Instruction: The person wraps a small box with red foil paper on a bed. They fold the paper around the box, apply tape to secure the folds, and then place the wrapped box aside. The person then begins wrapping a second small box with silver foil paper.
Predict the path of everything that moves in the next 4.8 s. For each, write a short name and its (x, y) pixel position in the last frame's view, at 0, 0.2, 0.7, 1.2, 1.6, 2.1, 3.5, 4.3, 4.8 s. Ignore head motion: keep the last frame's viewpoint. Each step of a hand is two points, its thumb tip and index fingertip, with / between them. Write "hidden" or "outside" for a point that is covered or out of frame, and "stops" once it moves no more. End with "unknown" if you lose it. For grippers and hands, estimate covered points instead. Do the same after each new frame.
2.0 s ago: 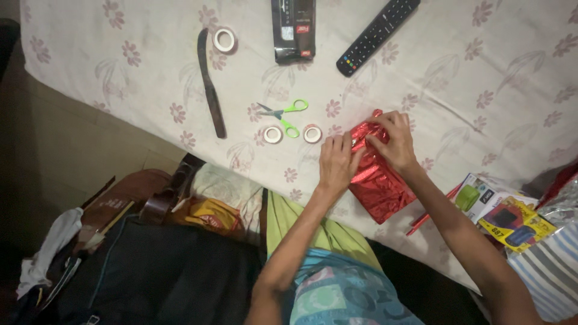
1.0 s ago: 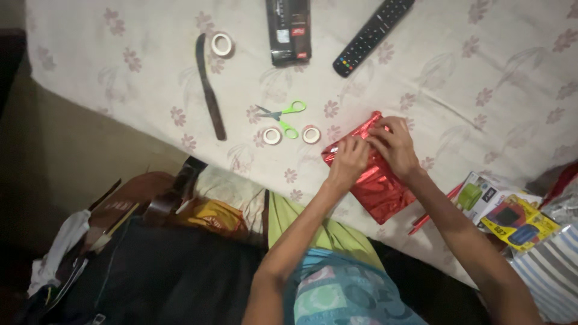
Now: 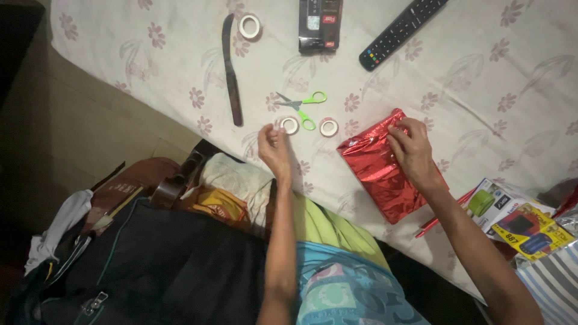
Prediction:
small tape roll: (289, 125) (289, 125) (325, 118) (380, 115) (386, 122) (398, 129) (395, 125) (397, 120) (484, 83)
left hand: (280, 132)/(270, 125) (278, 126)/(274, 120) (309, 126)/(309, 121) (370, 128)/(372, 128) (372, 137)/(370, 134) (374, 137)/(373, 133) (377, 134)/(380, 136) (378, 136)/(379, 138) (370, 139)/(372, 139)
right hand: (388, 137)/(390, 126) (388, 139)/(390, 127) (393, 140)/(391, 128) (392, 146)/(387, 130) (406, 123)/(404, 115) (393, 141)/(394, 134) (398, 132)/(397, 129) (400, 128)/(401, 120) (483, 90)/(495, 82)

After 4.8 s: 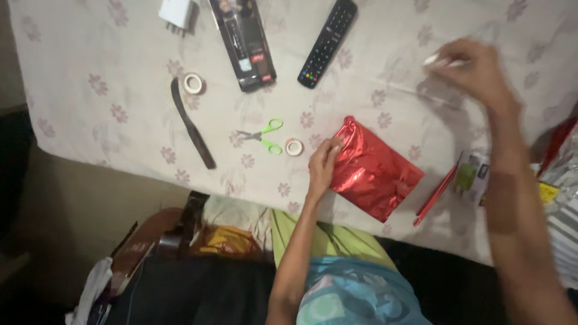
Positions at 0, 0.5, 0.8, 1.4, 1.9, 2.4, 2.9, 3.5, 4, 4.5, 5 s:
small tape roll: (433, 60) (414, 91) stops
left hand: (337, 146)/(340, 145) (340, 146)/(344, 146) (341, 147)/(343, 147) (340, 146)/(344, 148) (338, 134)/(338, 133) (346, 131)/(350, 128) (342, 130)/(343, 123) (333, 130)/(336, 129) (329, 145)/(340, 131) (327, 146)/(339, 133) (341, 136)/(341, 129)
right hand: (432, 69)/(441, 58) (358, 146)/(346, 135) (355, 144)/(354, 138) (366, 142)/(351, 125) (360, 138)/(353, 123) (356, 145)/(349, 133) (360, 147)/(349, 134) (360, 148)/(353, 134) (361, 149)/(354, 134) (362, 149)/(355, 137) (364, 144)/(364, 133)

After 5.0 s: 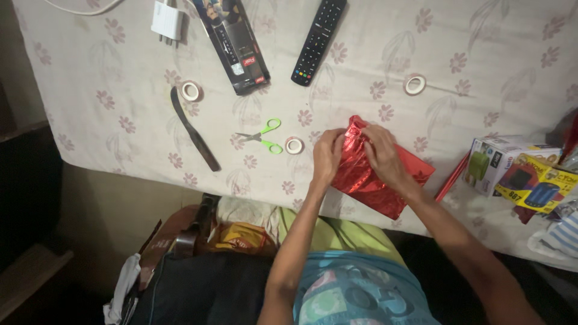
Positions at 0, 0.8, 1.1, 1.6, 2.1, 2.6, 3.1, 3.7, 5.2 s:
red foil-wrapped box: (376, 169) (382, 175) (381, 172) (365, 181) stops
small tape roll: (415, 85) (415, 85) (416, 81) (355, 141) (272, 193) (248, 206) (252, 230) (249, 235) (255, 233)
dark curved knife: (191, 131) (191, 131) (191, 131) (193, 132) (177, 135) (165, 254) (194, 278) (185, 273) (198, 270)
left hand: (342, 137)/(342, 129) (357, 142)/(345, 139) (337, 156)/(324, 145) (220, 143)/(194, 142) (198, 135)/(188, 129) (209, 236)/(202, 214) (243, 264)/(225, 240) (240, 265)/(221, 239) (241, 257)/(230, 237)
right hand: (366, 143)/(364, 132) (387, 146)/(379, 131) (409, 104)/(412, 85) (356, 156)/(354, 146) (273, 210)/(270, 201) (247, 226)/(246, 194) (265, 239)/(261, 208) (261, 248)/(251, 215) (265, 248)/(261, 214)

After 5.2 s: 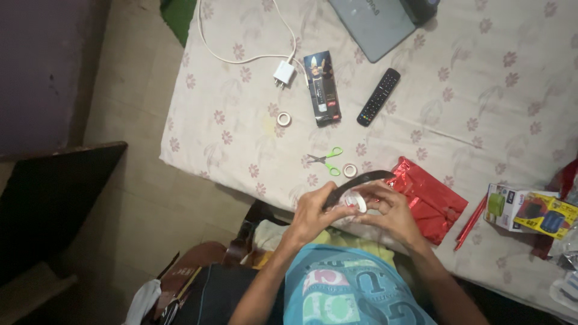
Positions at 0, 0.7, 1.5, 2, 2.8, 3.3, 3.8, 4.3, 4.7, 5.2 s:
small tape roll: (355, 202) (360, 204) (362, 210) (367, 211) (363, 212) (361, 207) (316, 200) (355, 207) (349, 198) (354, 199)
dark curved knife: (347, 187) (352, 193) (354, 198) (361, 201) (355, 201) (352, 200) (340, 191) (347, 189) (338, 191) (315, 156)
left hand: (352, 210)/(338, 200) (353, 205)/(347, 202) (355, 212)/(345, 210) (358, 212)/(348, 209) (353, 211)/(350, 210) (349, 206)/(341, 211) (336, 196)/(330, 213) (339, 196)/(328, 218) (332, 194)/(324, 215) (308, 165)/(306, 182)
right hand: (359, 220)/(356, 192) (358, 220)/(359, 191) (362, 227)/(365, 197) (363, 224)/(364, 193) (360, 229)/(362, 199) (355, 218)/(358, 191) (356, 194)/(361, 174) (343, 213)/(334, 192) (342, 200)/(345, 186) (356, 202)/(349, 202)

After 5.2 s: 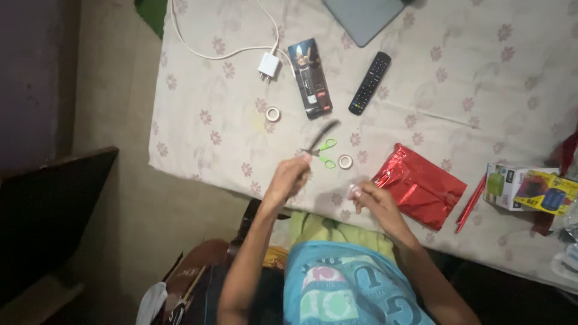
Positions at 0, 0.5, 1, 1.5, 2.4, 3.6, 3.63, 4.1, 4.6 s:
small tape roll: (355, 191) (367, 180) (400, 183) (421, 200) (418, 200) (426, 198) (427, 198) (423, 202) (428, 197)
dark curved knife: (311, 150) (253, 135) stops
green-handled scissors: (319, 153) (319, 153) (322, 152) (322, 155) (329, 172) (399, 214) (400, 214) (404, 211) (360, 202)
left hand: (304, 160)/(303, 178) (308, 163)/(302, 150) (325, 174)/(323, 172) (342, 176)/(338, 169) (330, 182)/(325, 172) (404, 233)/(383, 219) (404, 233)/(382, 219) (402, 226)/(385, 211) (351, 213)/(347, 181)
right hand: (357, 195)/(350, 196) (371, 185)/(362, 180) (402, 187)/(394, 183) (418, 180)/(408, 177) (413, 180)/(404, 177) (421, 178)/(410, 176) (421, 178)/(411, 177) (416, 184)/(407, 180) (422, 176)/(412, 173)

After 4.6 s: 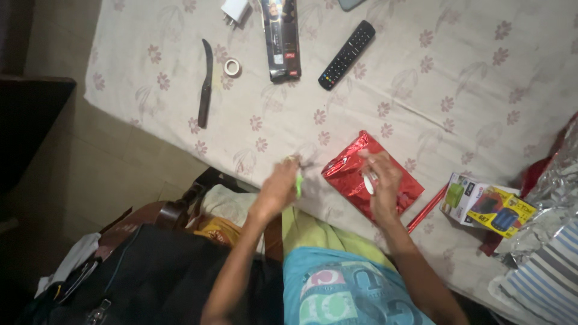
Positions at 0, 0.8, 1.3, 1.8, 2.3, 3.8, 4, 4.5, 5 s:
red foil-wrapped box: (372, 178) (372, 178) (381, 181) stops
green-handled scissors: (299, 175) (301, 127) stops
left hand: (293, 187)/(295, 152) (336, 178)/(335, 175) (321, 180)/(321, 179) (331, 178)/(332, 177) (333, 181)/(335, 179) (332, 177)/(336, 162) (336, 172)/(337, 165) (335, 167)/(340, 157) (337, 171)/(339, 165)
right hand: (368, 161)/(360, 156) (345, 188)/(341, 178) (342, 170)/(338, 165) (346, 178)/(339, 167) (344, 172)/(337, 158) (347, 170)/(345, 155) (343, 167)/(344, 161) (347, 179)/(350, 154) (348, 185)/(350, 166)

